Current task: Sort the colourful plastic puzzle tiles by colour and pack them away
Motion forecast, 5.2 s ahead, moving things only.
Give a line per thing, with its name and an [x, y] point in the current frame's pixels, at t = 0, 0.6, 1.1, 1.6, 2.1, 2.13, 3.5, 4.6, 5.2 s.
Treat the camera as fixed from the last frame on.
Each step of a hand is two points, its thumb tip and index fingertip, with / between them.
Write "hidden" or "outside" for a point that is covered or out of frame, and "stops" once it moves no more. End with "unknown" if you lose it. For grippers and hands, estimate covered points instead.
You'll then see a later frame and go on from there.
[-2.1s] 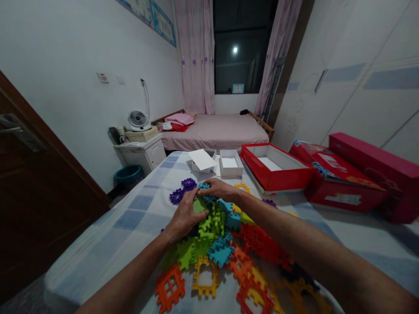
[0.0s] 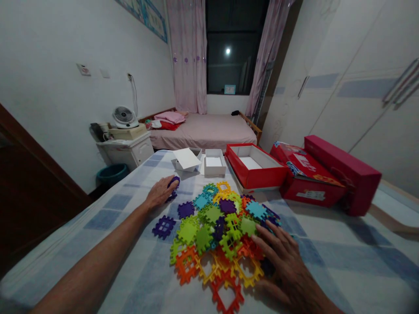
pile of colourful puzzle tiles: [219, 234] [220, 235] [229, 239] [228, 238] [229, 242] stops
bunch of purple puzzle tiles: [170, 188] [193, 200] [199, 195] [201, 199] stops
purple cut-out puzzle tile: hidden hidden hidden [278, 216] [295, 215] [295, 215] [308, 223] stops
teal puzzle tiles: hidden hidden hidden hidden [274, 223] [274, 223] [279, 221] [299, 236] [298, 247]
left hand: [179, 182]/[180, 177] [177, 204]/[181, 197] [195, 192]/[196, 187] [205, 189]/[204, 186] [194, 180]/[197, 183] [193, 180]/[197, 183] [195, 182]/[198, 186] stops
right hand: [256, 281]/[253, 238] [262, 272]/[259, 232] [289, 222]/[283, 210] [270, 222]/[267, 205] [293, 210]/[289, 202] [294, 210]/[289, 202] [277, 219]/[274, 213] [291, 233]/[284, 225] [284, 243]/[271, 221]

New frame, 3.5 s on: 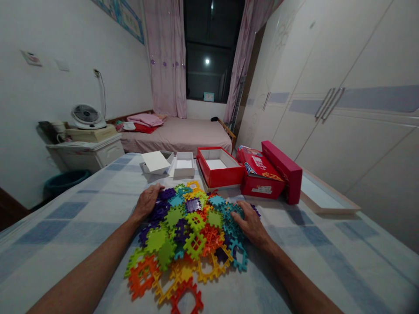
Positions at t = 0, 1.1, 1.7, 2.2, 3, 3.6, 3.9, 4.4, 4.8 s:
purple cut-out puzzle tile: [254, 210] [254, 210] [254, 210] [254, 210] [254, 210] [240, 214] stops
teal puzzle tiles: [233, 214] [240, 222] [236, 230] [241, 236] [268, 210] [265, 212] stops
right hand: [233, 213]/[232, 208] [240, 222]/[238, 217] [234, 232]/[228, 215] [242, 235]/[230, 216] [269, 200]/[270, 190] [238, 218]/[239, 207] [235, 211]/[233, 202] [222, 206]/[217, 200] [221, 211]/[218, 200]

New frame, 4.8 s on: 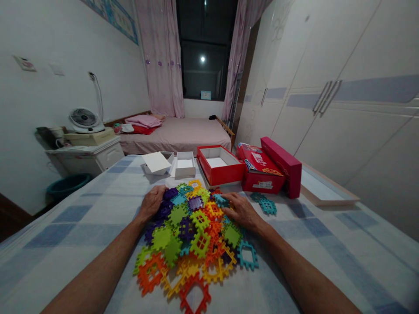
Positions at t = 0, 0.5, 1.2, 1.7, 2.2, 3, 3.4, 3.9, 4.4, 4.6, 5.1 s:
purple cut-out puzzle tile: [243, 209] [243, 210] [243, 210] [243, 210] [243, 210] [244, 209] [248, 204] [225, 220] stops
solid teal puzzle tile: [221, 200] [238, 188] [247, 194] [247, 194] [247, 194] [247, 194] hidden hidden hidden hidden hidden
teal frame puzzle tile: [247, 256] [247, 256] [247, 256] [247, 256] [246, 260] [255, 202] [245, 200] [245, 200] hidden hidden hidden
right hand: [224, 207]/[220, 197] [245, 189]/[242, 186] [240, 221]/[237, 219] [255, 230]/[245, 224] [253, 269]/[250, 255] [246, 212]/[254, 212] [243, 208]/[247, 206] [235, 235]/[230, 218] [236, 215]/[235, 216] [240, 206]/[238, 206] [257, 191]/[256, 188]

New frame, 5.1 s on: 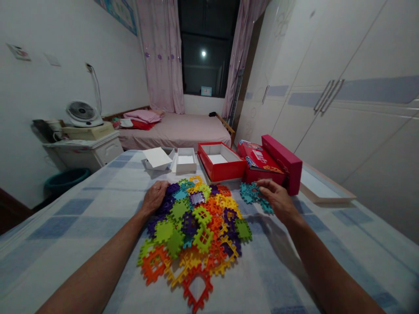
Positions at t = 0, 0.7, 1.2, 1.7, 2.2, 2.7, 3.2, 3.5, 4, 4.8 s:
solid green puzzle tile: [243, 230] [237, 223] [200, 224] [191, 226] [199, 241] [196, 240] [166, 245] [164, 246] [239, 208] [308, 216]
right hand: [258, 188]/[257, 185] [245, 227]/[235, 221] [211, 222]/[210, 220] [205, 218]/[206, 216] [208, 246]/[202, 227] [207, 240]/[210, 232] [171, 249]/[170, 229] [174, 253]/[170, 235] [240, 205]/[241, 199] [282, 198]/[279, 194]

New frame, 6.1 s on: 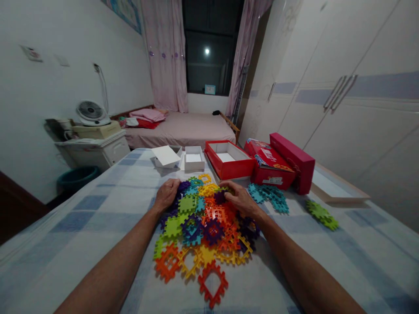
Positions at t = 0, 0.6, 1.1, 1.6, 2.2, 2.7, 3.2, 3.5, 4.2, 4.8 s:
bunch of lime green puzzle tiles: [224, 189] [224, 190] [188, 204] [185, 210] [192, 204] [188, 200] [297, 195] [317, 200] [297, 204] [297, 204]
right hand: [226, 193]/[219, 187] [225, 192]/[223, 187] [194, 195]/[190, 193] [185, 207]/[184, 197] [195, 202]/[193, 198] [191, 198]/[189, 191] [295, 190]/[294, 185] [315, 194]/[315, 192] [221, 199]/[217, 197] [193, 195]/[189, 192]

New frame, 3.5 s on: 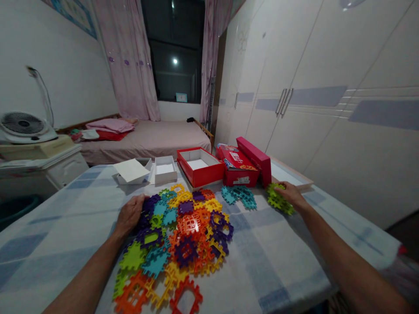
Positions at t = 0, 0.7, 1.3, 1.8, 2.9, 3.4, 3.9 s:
bunch of lime green puzzle tiles: [276, 193] [259, 199] stops
right hand: [274, 187]/[275, 185] [191, 208]/[187, 207] [162, 211]/[158, 207] [155, 224]/[149, 224] [160, 240]/[158, 222] [163, 233]/[161, 224] [159, 206]/[165, 198]

